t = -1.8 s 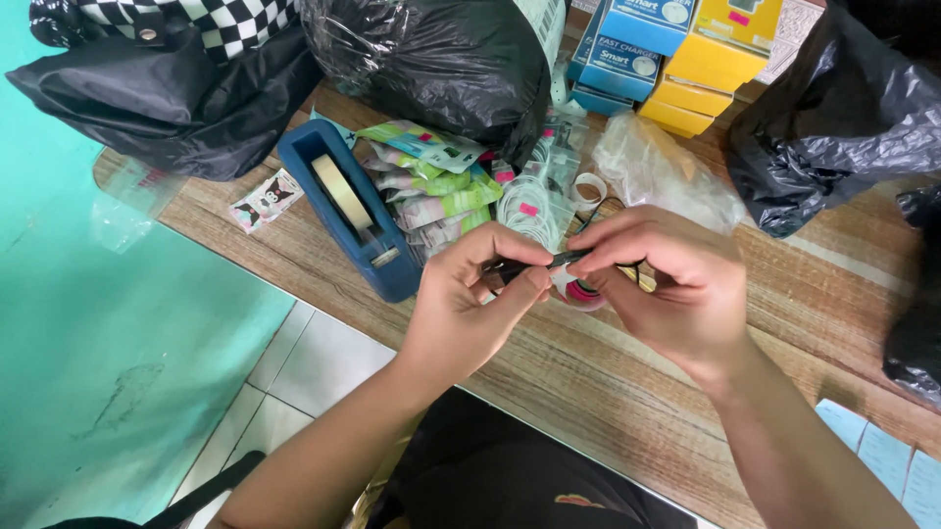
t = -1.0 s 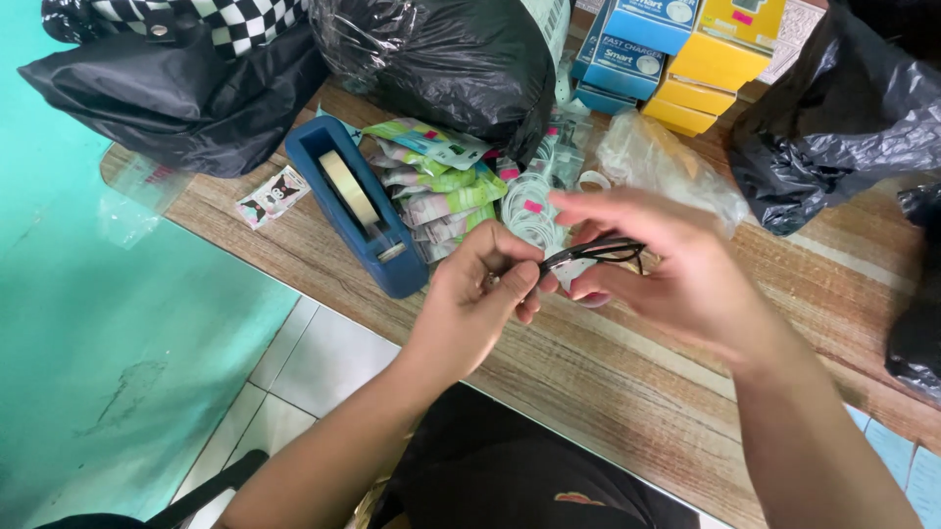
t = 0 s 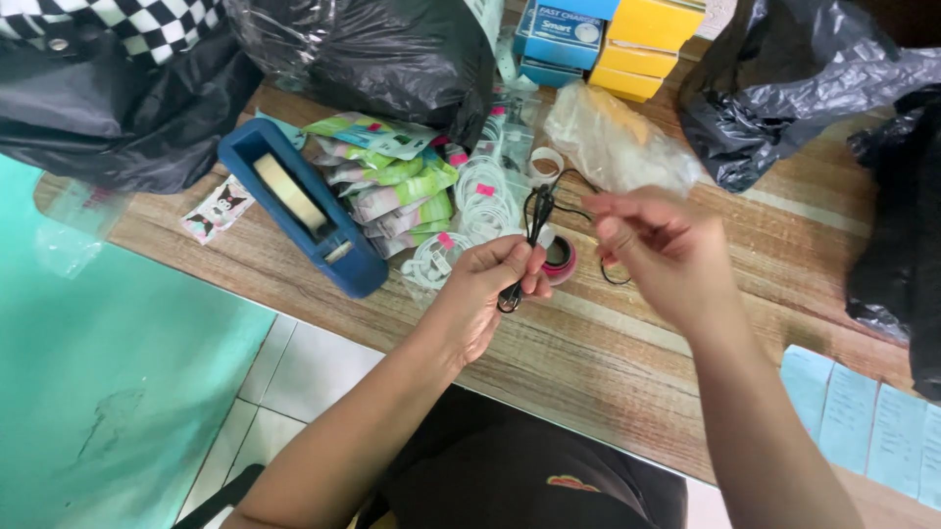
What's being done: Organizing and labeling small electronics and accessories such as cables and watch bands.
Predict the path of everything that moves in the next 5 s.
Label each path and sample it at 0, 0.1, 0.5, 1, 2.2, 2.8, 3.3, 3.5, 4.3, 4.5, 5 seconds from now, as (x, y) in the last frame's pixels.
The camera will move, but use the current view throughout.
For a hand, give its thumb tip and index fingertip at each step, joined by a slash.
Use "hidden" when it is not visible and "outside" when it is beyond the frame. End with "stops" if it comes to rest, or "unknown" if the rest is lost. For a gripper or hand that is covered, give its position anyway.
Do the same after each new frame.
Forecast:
black USB cable: (525, 250) (540, 256) (674, 303) (688, 295) stops
black USB cable: (573, 198) (573, 198) (573, 198) (589, 198) (712, 121) (731, 130) (690, 122) (695, 127) (726, 141) (716, 136) (645, 181)
left hand: (528, 240)/(537, 269) (537, 254)/(545, 287) (617, 296)/(615, 294) (611, 260)/(624, 251) (545, 71)/(568, 68) (544, 103)/(566, 110) (629, 164)/(641, 178) (639, 171)/(656, 182) (627, 210)/(626, 230) (602, 191)/(604, 212) (601, 184)/(599, 210)
right hand: (601, 222)/(593, 204) (596, 254)/(588, 240) (672, 292)/(662, 304) (748, 283)/(742, 266) (744, 163)/(738, 169) (684, 158)/(671, 168) (727, 33)/(706, 51) (741, 24)/(727, 31) outside/(862, 1) (863, 25)/(847, 45) (664, 191)/(674, 189)

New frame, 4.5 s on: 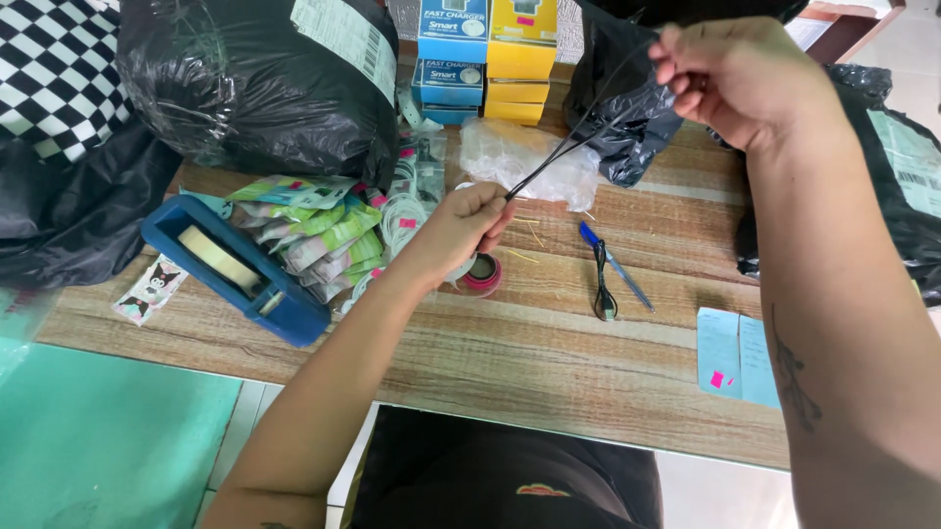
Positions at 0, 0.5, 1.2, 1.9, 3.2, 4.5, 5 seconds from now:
black USB cable: (576, 140) (530, 187) (517, 169) (529, 173) (546, 208) (529, 217) (489, 169)
left hand: (505, 203)/(510, 221) (501, 196)/(505, 220) (509, 165)/(538, 164) (519, 164)/(548, 183) (548, 214)/(557, 230) (535, 217)/(555, 228) (493, 167)/(511, 177)
right hand: (667, 36)/(661, 52) (556, 193)/(563, 189) (539, 132)/(528, 115) (550, 119)/(523, 100) (568, 174)/(544, 156) (541, 195)/(530, 181) (493, 227)/(494, 228)

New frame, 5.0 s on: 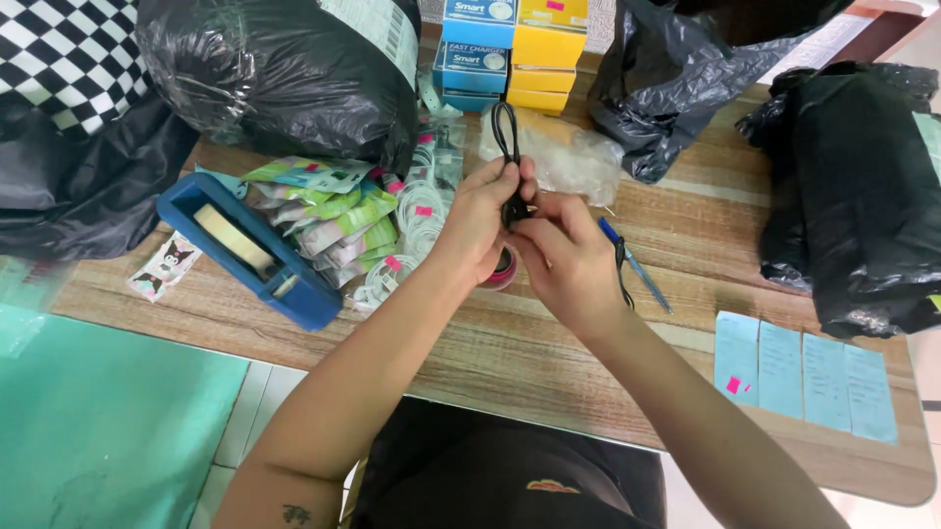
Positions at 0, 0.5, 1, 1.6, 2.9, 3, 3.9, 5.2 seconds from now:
black USB cable: (510, 165) (503, 169) (442, 238) (187, 349) (202, 352) (210, 350) (394, 280) (452, 231)
left hand: (513, 162)/(531, 174) (503, 165)/(518, 182) (434, 264)/(448, 281) (186, 368)/(231, 378) (206, 370)/(244, 375) (212, 369)/(250, 374) (392, 283)/(406, 302) (430, 251)/(445, 260)
right hand: (512, 224)/(513, 226) (514, 236)/(512, 247) (426, 236)/(439, 226) (279, 285)/(300, 284) (319, 317)/(329, 319) (318, 318)/(325, 323) (427, 255)/(438, 253) (468, 242)/(480, 243)

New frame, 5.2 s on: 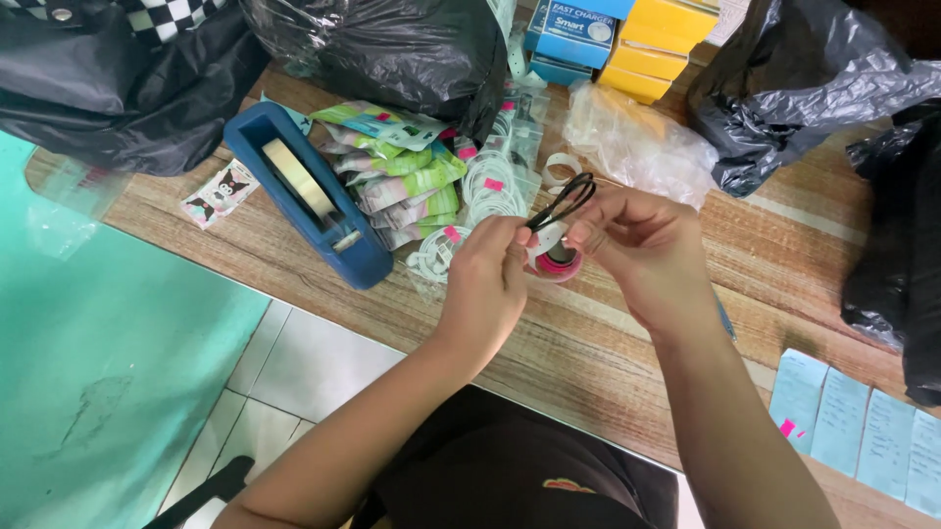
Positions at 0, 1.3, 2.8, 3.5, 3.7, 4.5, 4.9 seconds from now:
black USB cable: (547, 215) (562, 215) (561, 250) (571, 249) (578, 250) (601, 298) (628, 276)
left hand: (520, 231)/(532, 244) (533, 234)/(558, 264) (553, 258)/(558, 277) (564, 255)/(578, 224) (563, 258)/(559, 226) (598, 303)/(592, 308) (591, 291)/(596, 290)
right hand: (563, 230)/(574, 233) (543, 236)/(559, 228) (616, 254)/(584, 251) (588, 252)/(595, 235) (594, 253)/(606, 196) (617, 320)/(652, 325) (618, 312)/(653, 317)

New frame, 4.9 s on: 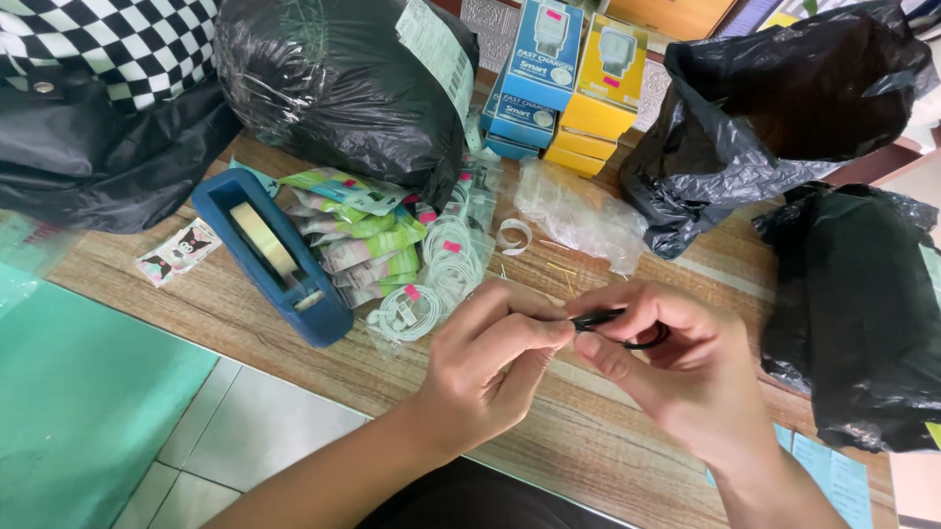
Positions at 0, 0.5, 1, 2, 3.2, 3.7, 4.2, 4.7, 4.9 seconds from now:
black USB cable: (588, 322) (592, 321) (587, 315) (587, 314) (621, 323) (629, 334) (625, 335) (664, 334) (661, 331)
left hand: (557, 336)/(563, 335) (582, 333)/(578, 325) (576, 330)/(565, 300) (579, 330)/(580, 318) (604, 330)/(617, 317) (616, 343)/(627, 329) (618, 346)/(626, 339) (653, 344)/(656, 330) (638, 330)/(649, 331)
right hand: (581, 354)/(611, 358) (597, 350)/(638, 360) (593, 340)/(632, 354) (601, 331)/(621, 280) (633, 337)/(633, 319) (633, 347)/(639, 331) (639, 352)/(641, 334) (680, 341)/(674, 330) (659, 336)/(658, 333)

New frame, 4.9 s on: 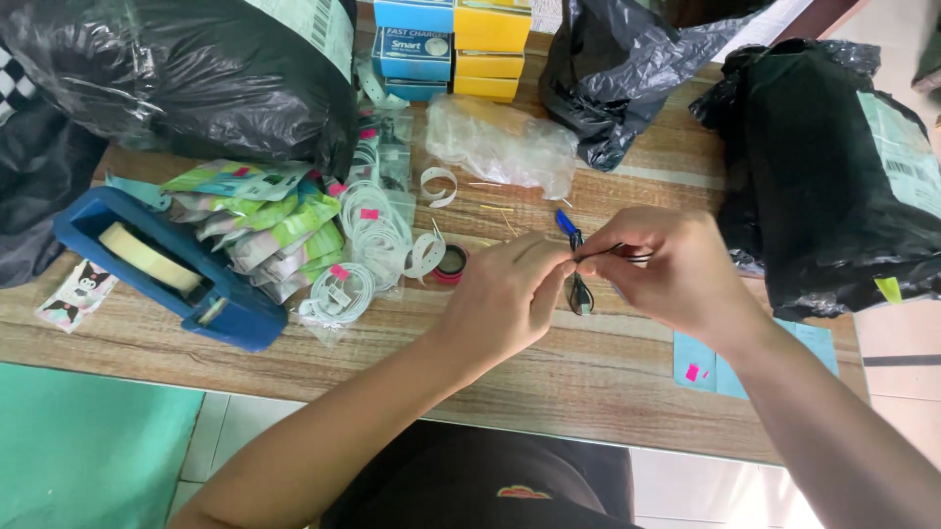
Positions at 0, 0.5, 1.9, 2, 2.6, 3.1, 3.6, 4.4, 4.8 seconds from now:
black USB cable: (579, 279) (579, 279) (672, 166) (739, 90) (649, 150) (607, 215) stops
black USB cable: (588, 257) (555, 263) (664, 171) (723, 102) (640, 151) (593, 228) stops
blue ballpoint pen: (581, 241) (581, 241) (581, 241) (581, 241) (581, 241) (581, 241) (589, 245) (731, 298) (688, 292)
left hand: (564, 262)/(575, 260) (549, 268)/(552, 263) (427, 362)/(433, 343) (426, 360)/(428, 344) (419, 353)/(421, 337) (430, 348)/(434, 326) (429, 343)/(434, 323) (435, 343)/(442, 325) (435, 343)/(442, 326)
right hand: (588, 262)/(585, 260) (612, 261)/(622, 227) (671, 172)/(658, 133) (741, 94)/(725, 73) (648, 157)/(632, 117) (629, 267)/(637, 247) (592, 280)/(601, 284) (690, 283)/(698, 286) (688, 272)/(685, 258)

